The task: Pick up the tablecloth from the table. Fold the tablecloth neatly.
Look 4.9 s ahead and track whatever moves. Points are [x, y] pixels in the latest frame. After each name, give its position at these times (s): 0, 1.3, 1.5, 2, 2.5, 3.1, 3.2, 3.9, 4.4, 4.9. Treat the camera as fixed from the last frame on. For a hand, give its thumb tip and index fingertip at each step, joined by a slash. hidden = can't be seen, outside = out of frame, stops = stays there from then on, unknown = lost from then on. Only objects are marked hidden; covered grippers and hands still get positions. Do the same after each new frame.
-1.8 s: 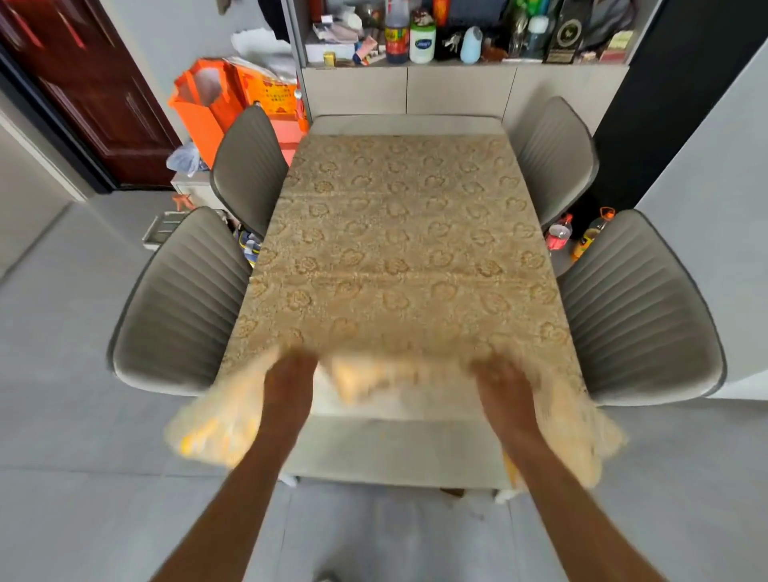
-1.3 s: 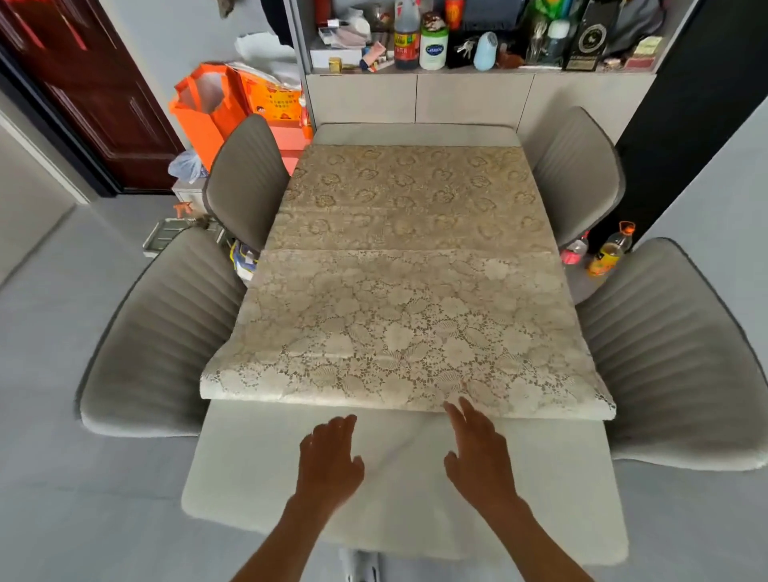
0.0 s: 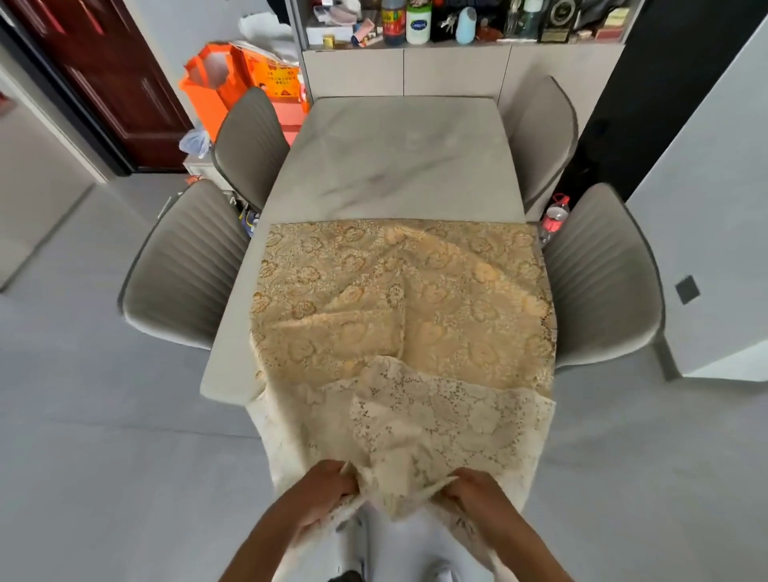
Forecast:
gold lace tablecloth: [406, 360] outside outside outside outside outside outside outside outside outside
left hand: [351, 485]/[355, 501] outside outside outside outside outside outside outside outside outside
right hand: [446, 495]/[439, 504] outside outside outside outside outside outside outside outside outside

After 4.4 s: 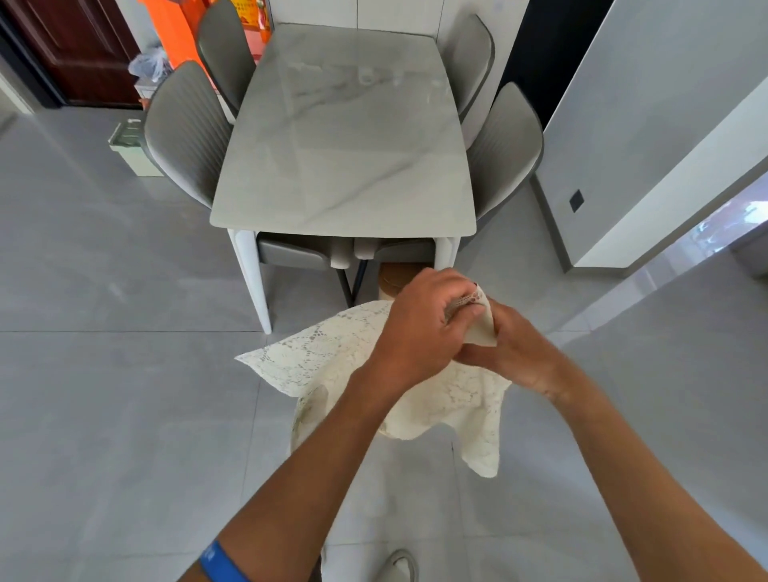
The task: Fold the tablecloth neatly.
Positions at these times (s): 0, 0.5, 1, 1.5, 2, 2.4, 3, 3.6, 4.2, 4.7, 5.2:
gold lace tablecloth: [414, 402] [413, 380] [422, 401] [434, 412] [417, 414] [390, 407] [435, 388] [469, 408] [451, 421] [426, 403] [478, 419]
left hand: [477, 305]/[476, 301] [405, 378]/[396, 373] [412, 374]/[405, 372] [421, 386]/[423, 379] [407, 369]/[410, 360] [395, 368]/[397, 357] [418, 379]/[425, 382] [458, 399]/[457, 383] [423, 393]/[428, 378] [418, 415]/[428, 400] [408, 392]/[415, 378]
right hand: [442, 346]/[439, 314] [432, 331]/[443, 337] [452, 351]/[466, 344] [462, 371]/[475, 357] [484, 370]/[464, 361] [443, 398]/[433, 364] [465, 334]/[455, 331] [490, 348]/[485, 322] [522, 378]/[511, 361] [460, 344]/[476, 366] [515, 350]/[550, 391]

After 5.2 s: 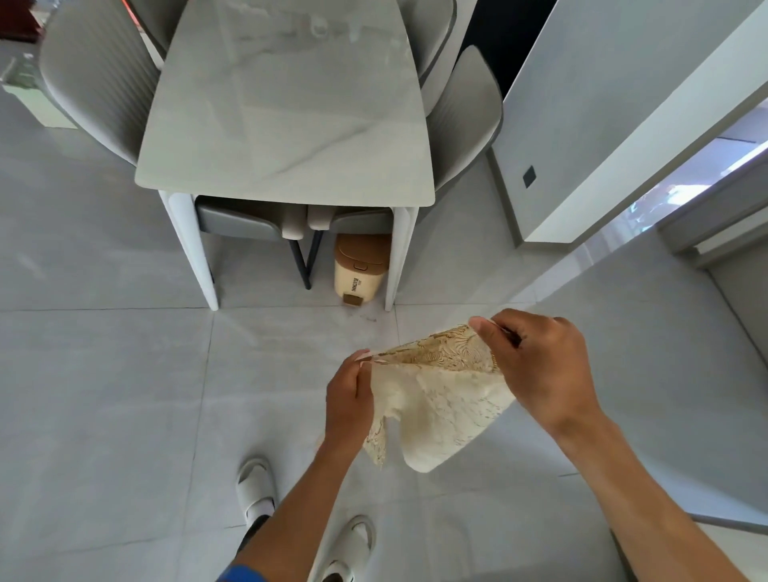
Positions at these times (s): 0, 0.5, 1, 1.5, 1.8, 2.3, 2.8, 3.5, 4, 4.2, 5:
gold lace tablecloth: [434, 390] [399, 418] [376, 397] [432, 413] [341, 420] [273, 434] [284, 439] [301, 438] [305, 415] [300, 381] [309, 440]
left hand: [363, 366]/[370, 351] [381, 355]/[386, 357] [328, 380]/[320, 360] [326, 382]/[344, 375] [321, 373]/[334, 365] [293, 374]/[292, 366] [306, 388]/[291, 397] [275, 436]/[270, 417] [231, 467]/[222, 468] [239, 420]/[235, 419] [332, 358]/[337, 360]
right hand: [473, 319]/[507, 359] [379, 383]/[376, 342] [369, 347]/[361, 346] [399, 367]/[387, 343] [319, 445]/[322, 365] [310, 364]/[291, 357] [333, 381]/[326, 375] [329, 367]/[329, 373] [361, 335]/[353, 341] [385, 338]/[373, 336] [314, 378]/[323, 370]

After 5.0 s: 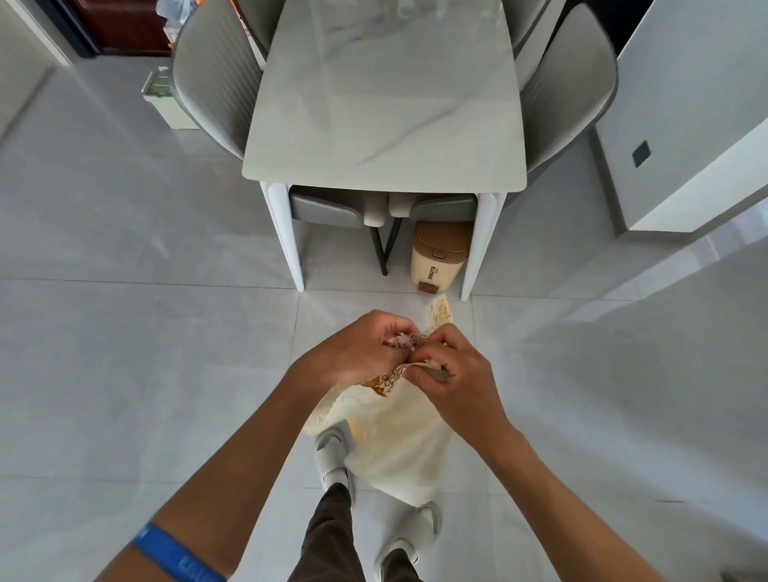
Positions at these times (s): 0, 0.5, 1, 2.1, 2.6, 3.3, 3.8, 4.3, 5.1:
gold lace tablecloth: [396, 426] [393, 402] [393, 375] [368, 364] [352, 310] [305, 292] [307, 322] [274, 267] [254, 263]
left hand: [421, 349]/[426, 352] [397, 362]/[390, 329] [392, 344]/[385, 338] [326, 276]/[334, 276] [281, 195]/[288, 198] [173, 131]/[175, 131] [144, 140]/[149, 142] [81, 48]/[83, 69] outside
right hand: [402, 366]/[411, 360] [394, 345]/[394, 323] [401, 350]/[413, 350] [425, 338]/[430, 312] [452, 327]/[457, 330] [419, 332]/[430, 329] [424, 367]/[441, 371] [425, 347]/[424, 343] [394, 314]/[394, 293]

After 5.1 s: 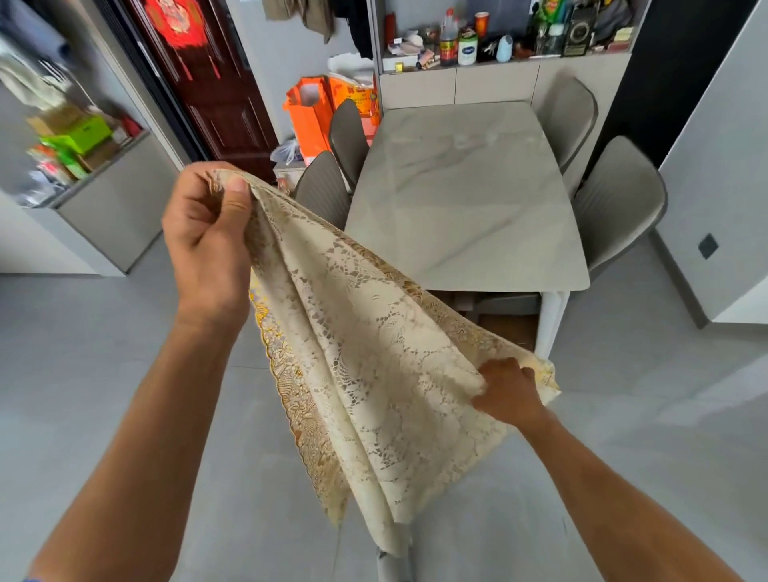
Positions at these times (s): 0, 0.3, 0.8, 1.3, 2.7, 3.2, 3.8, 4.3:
gold lace tablecloth: [378, 360] [357, 391] [374, 394] [404, 391] [422, 394] [414, 392] [423, 399] [440, 413]
left hand: [239, 186]/[243, 193] [209, 212]/[210, 221] [202, 316]/[204, 314] [206, 340]/[204, 337] [256, 354]/[256, 354] [237, 349]/[239, 354] [261, 362]/[260, 365] [251, 364]/[258, 360]
right hand: [478, 405]/[475, 386] [507, 459]/[504, 452] [567, 434]/[557, 413] [595, 363]/[589, 356] [593, 340]/[599, 352] [601, 336]/[614, 356] [603, 349]/[616, 367] [602, 332]/[616, 347]

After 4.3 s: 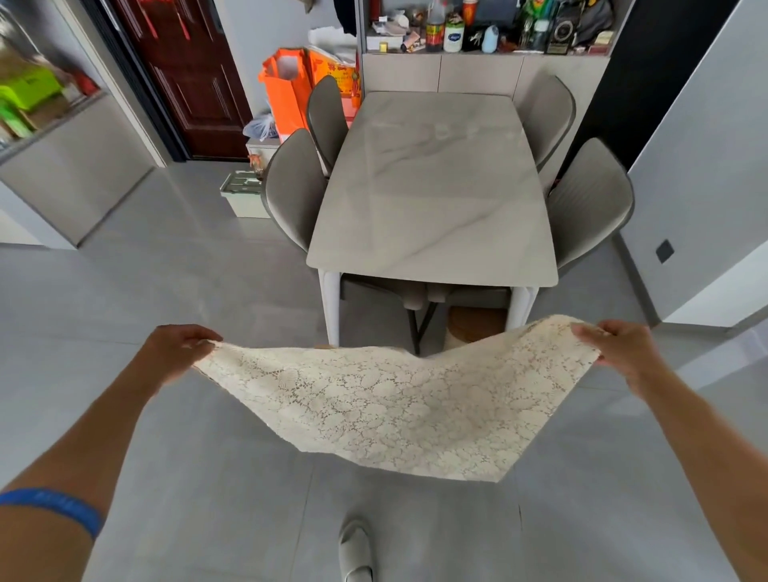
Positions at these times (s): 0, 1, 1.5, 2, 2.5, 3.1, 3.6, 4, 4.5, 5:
gold lace tablecloth: [408, 406] [434, 407] [435, 461] [424, 428] [413, 384] [439, 380] [458, 389] [484, 391] [459, 395] [454, 377]
left hand: [210, 350]/[219, 346] [418, 400]/[427, 401] [430, 403]/[435, 392] [424, 374]/[437, 363] [368, 325]/[389, 318] [333, 321]/[343, 317] [439, 361]/[453, 309] [456, 349]/[457, 337] [347, 341]/[351, 345] [358, 335]/[357, 328]
right hand: [569, 329]/[580, 344] [447, 399]/[446, 418] [443, 402]/[431, 401] [443, 392]/[443, 375] [499, 418]/[505, 401] [529, 328]/[539, 326] [484, 333]/[491, 302] [520, 318]/[533, 336] [535, 320]/[528, 319] [549, 311]/[546, 315]

